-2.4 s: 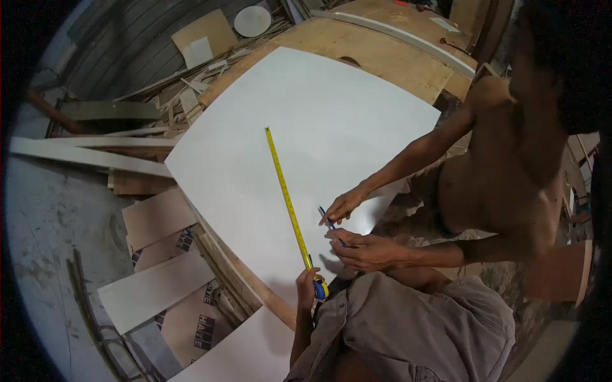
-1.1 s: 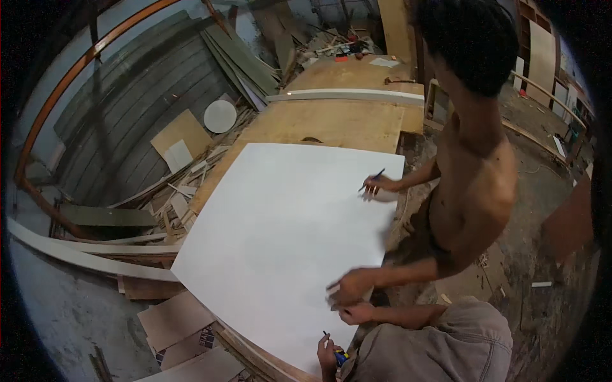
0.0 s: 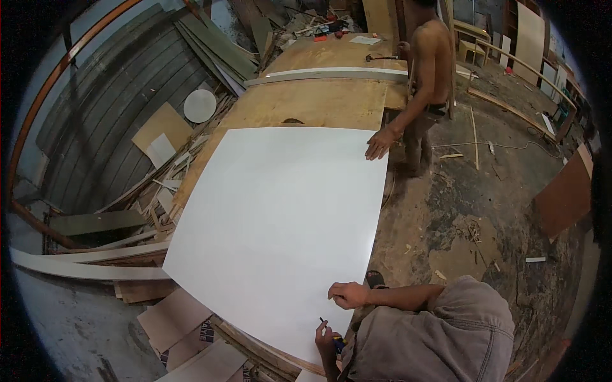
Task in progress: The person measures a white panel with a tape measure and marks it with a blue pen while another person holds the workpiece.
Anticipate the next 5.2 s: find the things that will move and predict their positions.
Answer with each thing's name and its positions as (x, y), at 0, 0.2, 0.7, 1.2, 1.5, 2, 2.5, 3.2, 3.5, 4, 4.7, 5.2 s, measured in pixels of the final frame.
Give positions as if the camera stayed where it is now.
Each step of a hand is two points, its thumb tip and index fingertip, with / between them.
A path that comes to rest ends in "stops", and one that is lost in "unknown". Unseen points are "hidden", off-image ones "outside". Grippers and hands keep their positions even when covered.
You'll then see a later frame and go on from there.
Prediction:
blue and yellow tape measure: (338, 343) (339, 342) (337, 343) (338, 342) (338, 342) (337, 343) (337, 343) (338, 345) (339, 346) (344, 346) (336, 324) (336, 325)
blue pen: hidden hidden hidden hidden hidden hidden hidden hidden hidden (319, 170) (306, 233) (307, 226)
left hand: (328, 328)/(328, 322) (329, 328)/(329, 322) (328, 329)/(328, 322) (329, 329)/(328, 322) (329, 329)/(328, 322) (328, 329)/(328, 322) (328, 329)/(328, 322) (328, 328)/(328, 322) (328, 329)/(329, 323) (326, 331)/(331, 328) (319, 309)/(323, 308) (318, 310)/(323, 310)
right hand: (338, 298)/(331, 297) (338, 298)/(333, 297) (337, 298)/(331, 298) (337, 299)/(332, 298) (338, 298)/(332, 298) (337, 298)/(331, 299) (337, 299)/(332, 299) (338, 297)/(332, 297) (341, 237)/(337, 229) (319, 167)/(310, 166) (294, 225)/(290, 223) (288, 220)/(286, 218)

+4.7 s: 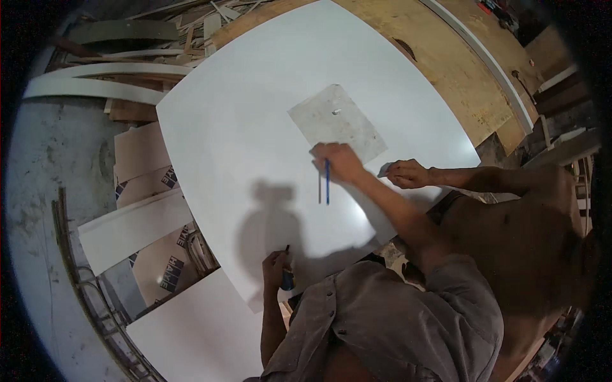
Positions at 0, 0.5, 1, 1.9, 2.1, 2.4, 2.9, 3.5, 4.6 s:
large white panel: (292, 129) (292, 129) (292, 129) (292, 129) (292, 129) (292, 129) (292, 129) (299, 139) (312, 149)
blue and yellow tape measure: (287, 280) (286, 281) (286, 280) (280, 285) (259, 307) (271, 297) (258, 297) (219, 277) (252, 292)
blue pen: (327, 180) (335, 174) (293, 168) (391, 220) (411, 223) (331, 251) (342, 272) (335, 273) (365, 284)
left hand: (282, 256)/(286, 255) (281, 256)/(285, 256) (283, 256)/(286, 254) (270, 264)/(272, 259) (244, 292)/(242, 287) (265, 274)/(261, 261) (256, 269)/(250, 252) (211, 252)/(216, 249) (255, 274)/(256, 276)
right hand: (322, 162)/(319, 155) (321, 153)/(320, 146) (271, 161)/(274, 159) (386, 203)/(385, 197) (405, 205)/(404, 199) (329, 252)/(322, 247) (330, 277)/(331, 275) (323, 275)/(323, 279) (358, 285)/(353, 287)

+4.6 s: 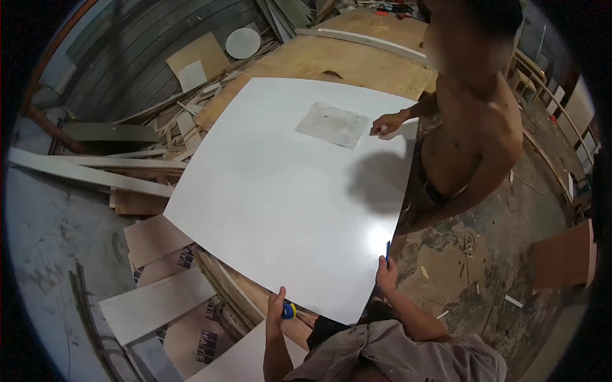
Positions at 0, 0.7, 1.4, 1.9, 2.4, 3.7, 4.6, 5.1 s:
large white panel: (298, 177) (322, 184) (336, 177) (353, 186) (369, 180) (387, 174) stops
blue and yellow tape measure: (288, 309) (316, 319) (286, 301) (363, 329) (422, 310) (453, 280) (470, 207) (382, 290)
blue pen: (388, 253) (428, 277) (463, 243) (495, 210) (503, 232) (464, 263) (490, 143) (490, 163)
left hand: (284, 287)/(287, 294) (307, 294)/(313, 298) (275, 279)/(279, 281) (346, 313)/(347, 311) (411, 294)/(418, 291) (464, 285)/(453, 256) (472, 193)/(468, 200) (386, 274)/(382, 282)
right hand: (382, 257)/(380, 263) (421, 279)/(417, 284) (459, 245)/(459, 256) (493, 211)/(494, 219) (497, 230)/(498, 226) (465, 280)/(460, 276) (491, 148)/(491, 148) (487, 168)/(489, 165)

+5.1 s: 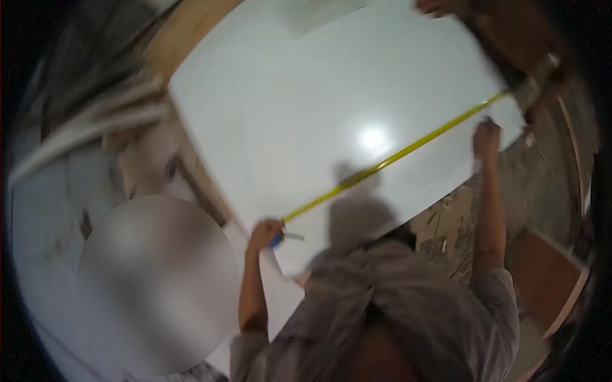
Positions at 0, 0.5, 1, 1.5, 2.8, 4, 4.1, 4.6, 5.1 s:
large white panel: (335, 100) (335, 100) (335, 100) (335, 100) (359, 88) (365, 91) (364, 94) (365, 95) (357, 93)
blue and yellow tape measure: (275, 239) (267, 265) (260, 268) (244, 259) (179, 189) (215, 158) (216, 165) (231, 180) (221, 179)
blue pen: (488, 120) (424, 181) (411, 204) (382, 189) (418, 233) hidden hidden hidden hidden
left hand: (281, 224)/(281, 228) (269, 251)/(270, 251) (263, 253)/(264, 255) (248, 244)/(250, 246) (190, 183)/(199, 175) (224, 138)/(225, 152) (225, 145)/(227, 160) (238, 158)/(240, 175) (235, 161)/(240, 174)
right hand: (481, 125)/(486, 123) (418, 189)/(428, 176) (399, 207)/(409, 203) (375, 192)/(377, 185) (415, 229)/(422, 231) (309, 249)/(313, 241) (314, 254)/(319, 245) (338, 263)/(342, 254) (324, 260)/(320, 251)

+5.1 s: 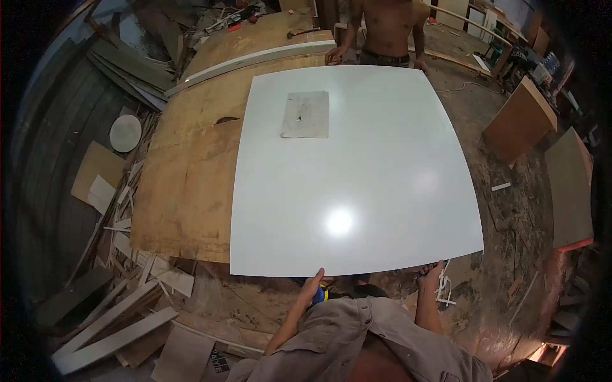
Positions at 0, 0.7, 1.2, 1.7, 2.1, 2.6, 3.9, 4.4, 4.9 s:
blue and yellow tape measure: (319, 296) (291, 295) (310, 254) (291, 256) (291, 252) (291, 253) (299, 250) (287, 247) (315, 240)
blue pen: hidden hidden (337, 206) (335, 276) (316, 156) hidden hidden (316, 227) (320, 240)
left hand: (323, 267)/(331, 279) (295, 269)/(296, 282) (315, 230)/(320, 231) (297, 233)/(302, 237) (294, 232)/(300, 235) (293, 233)/(299, 237) (303, 231)/(310, 236) (287, 229)/(293, 232) (319, 217)/(320, 208)
right hand: (443, 260)/(435, 260) (438, 260)/(429, 267) (332, 208)/(336, 197) (340, 283)/(341, 280) (323, 163)/(322, 161) (292, 55)/(293, 52) (269, 100)/(273, 104) (306, 231)/(308, 238) (321, 224)/(318, 227)

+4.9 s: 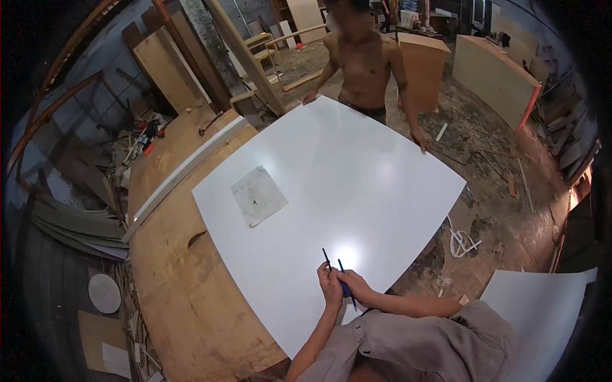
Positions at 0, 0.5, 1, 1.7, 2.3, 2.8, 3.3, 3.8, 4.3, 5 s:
blue and yellow tape measure: (343, 287) (350, 277) (411, 289) (361, 207) (367, 148) (390, 128) (390, 130) (389, 129) (394, 130) (455, 259)
blue pen: (347, 285) (347, 267) (407, 285) (357, 208) (362, 148) (384, 128) (385, 130) (384, 131) (390, 130) hidden
left hand: (332, 268)/(328, 261) (341, 278)/(340, 276) (300, 248)/(304, 255) (244, 279)/(245, 286) (239, 271)/(222, 276) (236, 268)/(217, 281) (237, 268)/(218, 281) unknown
right hand: (339, 272)/(337, 276) (343, 277)/(350, 268) (405, 292)/(406, 286) (359, 212)/(365, 210) (366, 148)/(367, 148) (391, 129)/(391, 129) (390, 131)/(391, 130) (389, 133)/(389, 130) (394, 131)/(394, 129) (452, 259)/(442, 262)

